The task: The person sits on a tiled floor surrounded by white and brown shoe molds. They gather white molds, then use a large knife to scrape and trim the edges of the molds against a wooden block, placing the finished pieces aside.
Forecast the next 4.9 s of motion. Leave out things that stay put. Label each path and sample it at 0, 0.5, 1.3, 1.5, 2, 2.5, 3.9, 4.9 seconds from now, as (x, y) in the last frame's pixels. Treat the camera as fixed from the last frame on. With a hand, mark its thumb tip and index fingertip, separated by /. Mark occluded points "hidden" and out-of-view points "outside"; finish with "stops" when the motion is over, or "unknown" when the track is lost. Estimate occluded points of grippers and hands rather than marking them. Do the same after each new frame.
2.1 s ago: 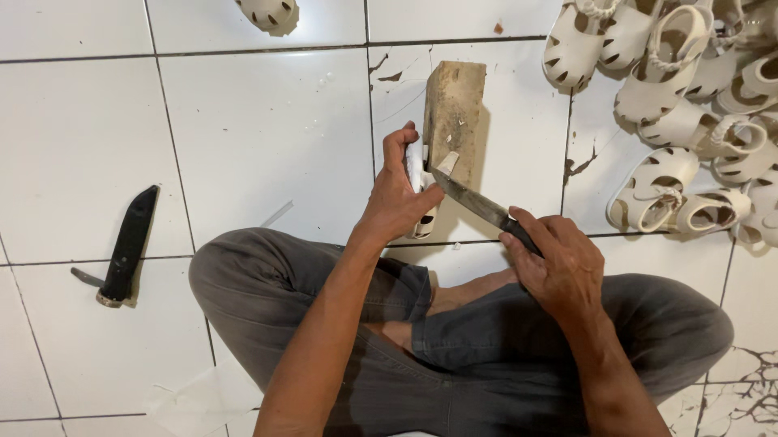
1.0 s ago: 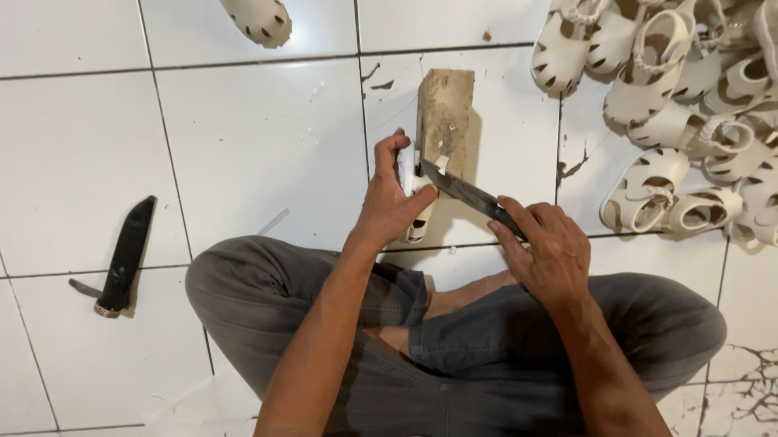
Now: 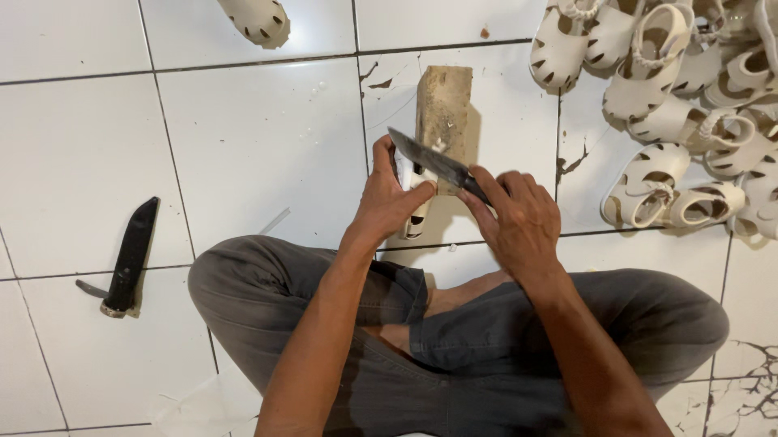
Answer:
large knife with black handle: (445, 168) (478, 192) (467, 184) (458, 177) (497, 193) (515, 191) (561, 133) (598, 67)
white child's sandal: (412, 192) (412, 188) (414, 189) (412, 190) (423, 185) (426, 178) (195, 21) (195, 21)
white child's sandal: (562, 39) (562, 39) (562, 39) (562, 39) (562, 39) (562, 39) (562, 39) (541, 114)
left hand: (432, 187)/(397, 136) (432, 187)/(396, 137) (433, 188)/(396, 135) (432, 185)/(396, 136) (442, 187)/(410, 133) (444, 185)/(401, 130) (196, 26)/(194, 9) (455, 181)/(432, 123)
right hand: (463, 197)/(475, 171) (497, 218)/(506, 191) (486, 209)/(496, 182) (482, 202)/(489, 180) (518, 219)/(523, 199) (536, 209)/(535, 197) (546, 158)/(559, 152) (546, 137)/(561, 131)

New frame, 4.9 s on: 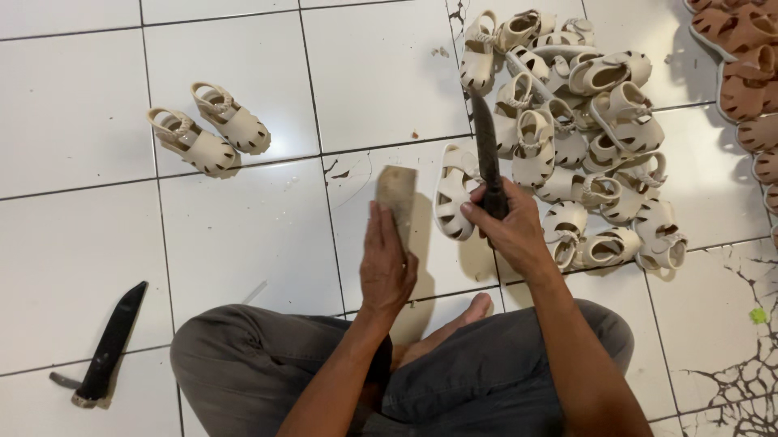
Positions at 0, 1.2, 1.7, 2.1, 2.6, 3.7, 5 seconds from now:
large knife with black handle: (489, 158) (479, 190) (483, 199) (491, 201) (483, 204) (417, 208) (413, 209)
wooden block: (394, 206) (377, 212) stops
white child's sandal: (458, 192) (422, 250) (426, 247) (430, 242) (427, 248) (352, 257) (366, 266)
left hand: (408, 250)/(382, 205) (416, 287)/(398, 261) (422, 277)/(408, 257) (422, 271)/(406, 253) (423, 270)/(417, 267) (367, 249)/(362, 255) (372, 253)/(371, 255)
right hand: (465, 207)/(475, 203) (433, 253)/(454, 252) (434, 252)/(456, 253) (434, 250)/(455, 252) (434, 256)/(455, 254) (395, 244)/(409, 246) (392, 243)/(405, 246)

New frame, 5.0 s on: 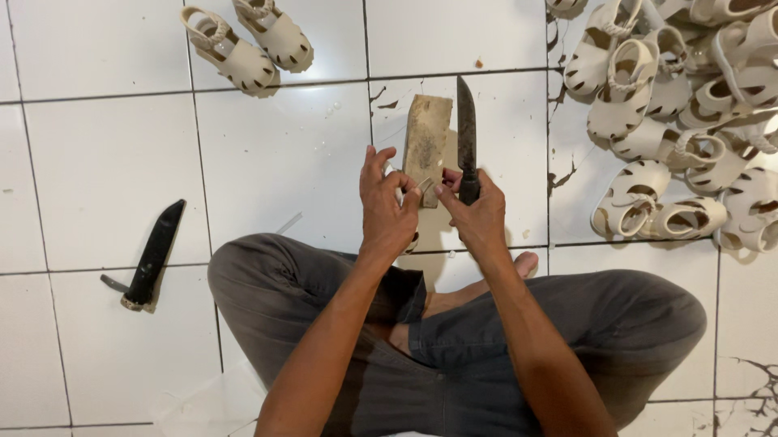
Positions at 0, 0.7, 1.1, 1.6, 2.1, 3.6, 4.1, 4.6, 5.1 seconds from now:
large knife with black handle: (468, 148) (460, 216) (456, 214) (461, 217) (457, 211) (461, 221) (458, 217) stops
left hand: (415, 193)/(413, 196) (417, 187)/(395, 166) (413, 196)/(377, 153) (415, 205)/(387, 161) (417, 205)/(394, 162) stops
right hand: (438, 184)/(453, 190) (478, 234)/(484, 230) (477, 234)/(484, 223) (480, 239)/(491, 219) (481, 235)/(489, 213) (484, 244)/(492, 223) (478, 237)/(486, 215) (480, 236)/(488, 214) (477, 234)/(486, 209)

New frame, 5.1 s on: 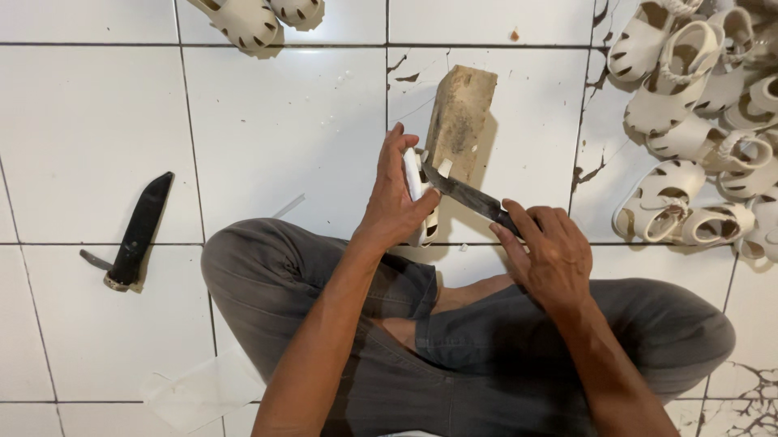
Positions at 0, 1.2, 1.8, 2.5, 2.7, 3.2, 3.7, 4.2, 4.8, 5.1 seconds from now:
large knife with black handle: (477, 203) (482, 200) (481, 204) (471, 189) (469, 187) (496, 202) (518, 209) (511, 198) (497, 197) (503, 197)
white child's sandal: (421, 195) (420, 192) (419, 191) (420, 191) (418, 190) (426, 191) (432, 186) (429, 182) stops
left hand: (434, 191)/(414, 137) (436, 188)/(406, 129) (435, 188)/(405, 129) (435, 189)/(408, 129) (436, 188)/(401, 129) (445, 183)/(405, 133) (453, 180)/(410, 128) (446, 178)/(407, 125) (444, 180)/(402, 121) (449, 172)/(410, 118)
right hand: (495, 227)/(507, 200) (498, 227)/(511, 200) (497, 231)/(509, 204) (487, 217)/(499, 190) (488, 213)/(498, 193) (513, 228)/(516, 210) (536, 238)/(541, 218) (533, 223)/(539, 204) (519, 224)/(527, 204) (524, 221)/(527, 211)

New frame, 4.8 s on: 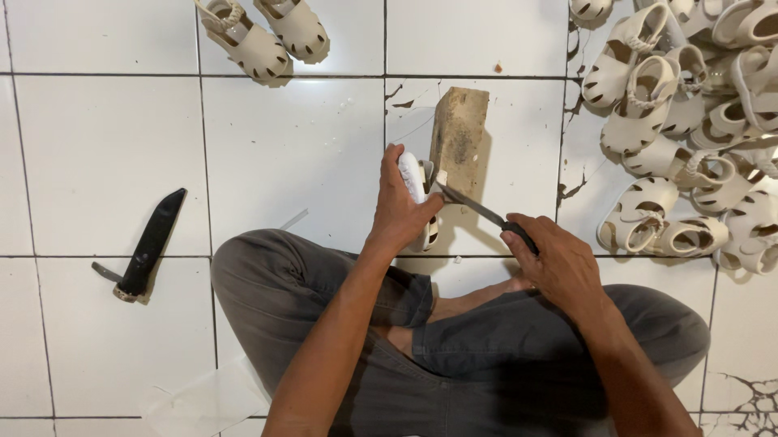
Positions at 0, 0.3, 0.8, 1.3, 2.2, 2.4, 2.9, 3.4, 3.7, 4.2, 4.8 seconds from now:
large knife with black handle: (486, 214) (492, 214) (490, 209) (511, 220) (501, 195) (493, 166) (560, 163) (614, 156) (605, 90) (563, 134) (567, 160)
wooden block: (459, 142) (459, 142) (459, 142) (459, 142) (459, 142) (459, 142) (459, 142) (496, 137) (447, 135) stops
white child's sandal: (421, 199) (423, 196) (426, 197) (402, 210) (432, 225) (434, 223) (274, 116) (249, 96) stops
white child's sandal: (638, 107) (638, 107) (638, 107) (638, 107) (638, 107) (638, 107) (638, 107) (638, 107) (657, 88) (473, 195) (441, 222)
left hand: (437, 198)/(398, 145) (442, 191)/(406, 142) (447, 192)/(405, 143) (415, 207)/(382, 176) (398, 215)/(418, 188) (399, 203)/(423, 184) (218, 97)/(262, 75) (504, 181)/(460, 125) (458, 179)/(412, 132) (495, 232)/(466, 166) (430, 240)/(430, 207)
right hand: (507, 238)/(515, 220) (512, 235)/(515, 227) (507, 235)/(512, 221) (525, 235)/(527, 225) (456, 240)/(474, 225) (448, 232)/(462, 235) (539, 198)/(542, 201) (592, 169)/(611, 174) (628, 114)/(640, 95) (531, 198)/(546, 173) (507, 215)/(529, 215)

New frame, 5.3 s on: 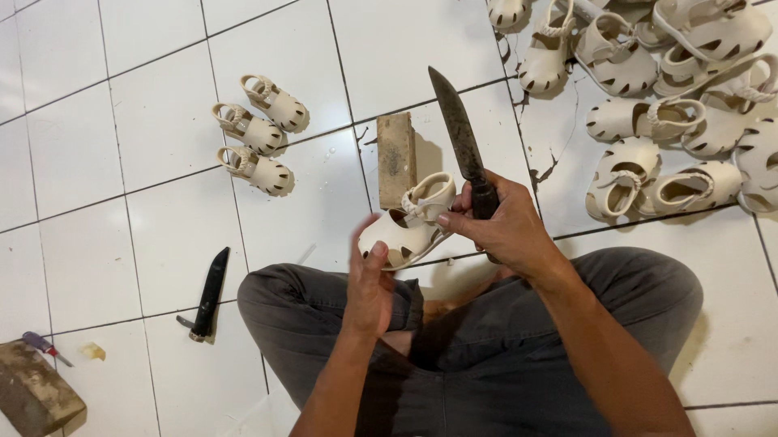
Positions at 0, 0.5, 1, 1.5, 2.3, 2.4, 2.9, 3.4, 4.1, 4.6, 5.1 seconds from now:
large knife with black handle: (467, 152) (456, 159) (442, 164) (429, 184) (436, 196) (435, 200) (432, 212) (434, 214) (439, 214) stops
white child's sandal: (407, 226) (427, 210) (427, 208) (414, 232) (418, 222) stops
left hand: (388, 244)/(380, 215) (431, 231)/(423, 232) (431, 228)/(424, 232) (402, 214)/(401, 217) (410, 202)/(391, 198) (411, 203)/(393, 198) (413, 205)/(393, 202) (410, 209)/(393, 199) (411, 213)/(398, 193) stops
right hand: (442, 222)/(462, 211) (439, 220)/(457, 209) (436, 216)/(454, 195) (422, 217)/(445, 212) (453, 210)/(465, 206) (450, 212)/(463, 209) (445, 221)/(461, 221) (447, 222)/(463, 220) (453, 222)/(469, 216) (460, 225)/(478, 215) (463, 223)/(478, 212)

